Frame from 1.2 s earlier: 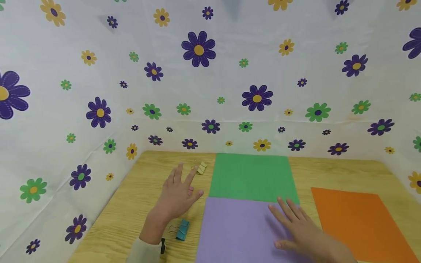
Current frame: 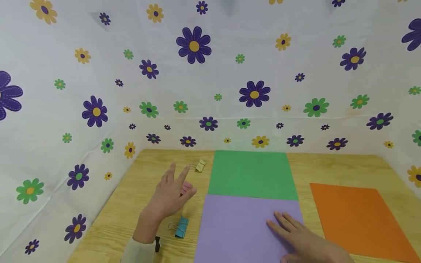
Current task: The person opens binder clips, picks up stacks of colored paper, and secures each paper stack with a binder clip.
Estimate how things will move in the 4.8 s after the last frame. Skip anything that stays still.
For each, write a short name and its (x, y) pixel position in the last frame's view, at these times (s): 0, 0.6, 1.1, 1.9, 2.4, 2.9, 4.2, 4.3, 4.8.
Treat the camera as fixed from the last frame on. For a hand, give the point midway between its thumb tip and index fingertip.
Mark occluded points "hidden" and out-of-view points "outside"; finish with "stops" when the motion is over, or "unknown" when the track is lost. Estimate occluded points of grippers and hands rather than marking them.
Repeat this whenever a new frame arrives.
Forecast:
blue binder clip: (182, 227) (182, 227) (182, 227) (182, 227) (182, 227) (182, 227) (178, 222) (179, 221) (182, 214)
left hand: (186, 174) (183, 174) (173, 182) (172, 204) (175, 211) (173, 213) (170, 210) (170, 210) (172, 203)

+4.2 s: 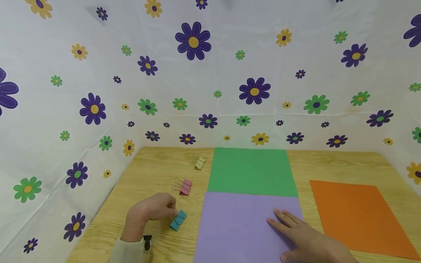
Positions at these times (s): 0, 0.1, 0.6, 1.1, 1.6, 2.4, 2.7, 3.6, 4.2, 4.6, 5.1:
blue binder clip: (178, 220) (179, 219) (182, 212) (185, 198) (184, 180) (181, 165) stops
left hand: (170, 208) (170, 208) (171, 202) (171, 189) (171, 173) (169, 163) stops
right hand: (261, 230) (262, 231) (262, 230) (264, 230) (264, 229) (265, 228) (265, 229) (267, 220) (272, 217) stops

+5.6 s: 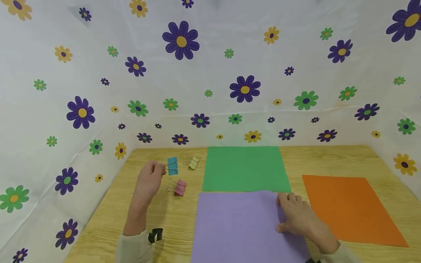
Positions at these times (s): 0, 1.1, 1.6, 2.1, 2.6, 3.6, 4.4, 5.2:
blue binder clip: (172, 166) (171, 165) (171, 164) (172, 164) (176, 161) (172, 162) (173, 161) (177, 157)
purple paper stack: (248, 226) (248, 226) (248, 227) (248, 226) (247, 225) (246, 225) (251, 220) (263, 189)
left hand: (158, 165) (157, 163) (157, 163) (158, 163) (162, 162) (162, 163) (163, 161) (165, 156)
right hand: (266, 212) (265, 209) (267, 212) (269, 206) (273, 202) (269, 193) (274, 184) (292, 160)

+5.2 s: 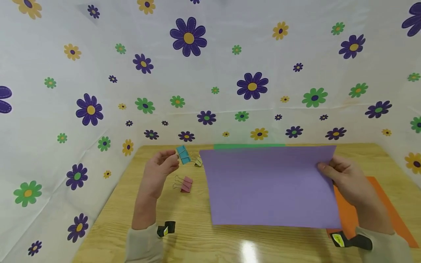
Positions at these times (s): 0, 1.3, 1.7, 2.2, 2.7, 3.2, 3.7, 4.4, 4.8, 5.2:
blue binder clip: (184, 155) (194, 152) (196, 152) (198, 153) (202, 157) (204, 160) stops
purple paper stack: (271, 187) (275, 162) (277, 165) (277, 165) stops
left hand: (172, 153) (181, 152) (182, 153) (183, 153) (187, 156) stops
right hand: (300, 158) (312, 145) (311, 144) (312, 145) (314, 144) stops

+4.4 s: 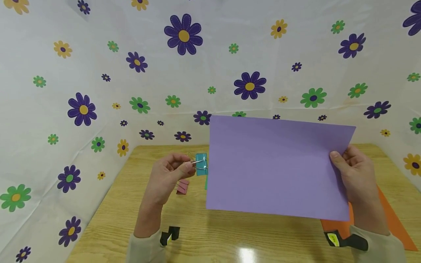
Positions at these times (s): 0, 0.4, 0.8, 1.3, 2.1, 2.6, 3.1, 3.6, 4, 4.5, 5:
purple paper stack: (278, 167) (280, 167) (277, 168) (275, 169) (271, 170) (269, 171) (268, 170) (266, 168) (264, 169) (260, 173) (260, 180)
right hand: (315, 147) (317, 147) (314, 148) (311, 147) (306, 147) (305, 147) (306, 148) (307, 148) (305, 149) (299, 155) (298, 163)

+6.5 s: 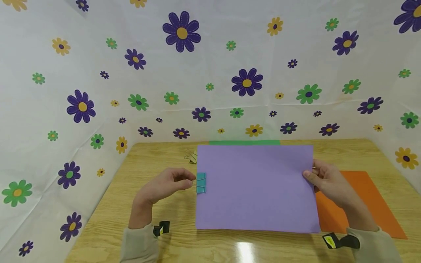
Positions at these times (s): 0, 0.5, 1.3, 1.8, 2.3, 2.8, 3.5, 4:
blue binder clip: (201, 183) (204, 184) (205, 190) (205, 193) (206, 196) (206, 199) (206, 202) (207, 204)
purple paper stack: (257, 187) (259, 188) (259, 193) (258, 196) (257, 201) (257, 204) (255, 208) (256, 210)
left hand: (188, 178) (191, 179) (192, 186) (192, 189) (194, 191) (195, 194) (194, 198) (194, 199)
right hand: (290, 165) (291, 166) (290, 173) (289, 178) (289, 185) (290, 191) (289, 196) (290, 195)

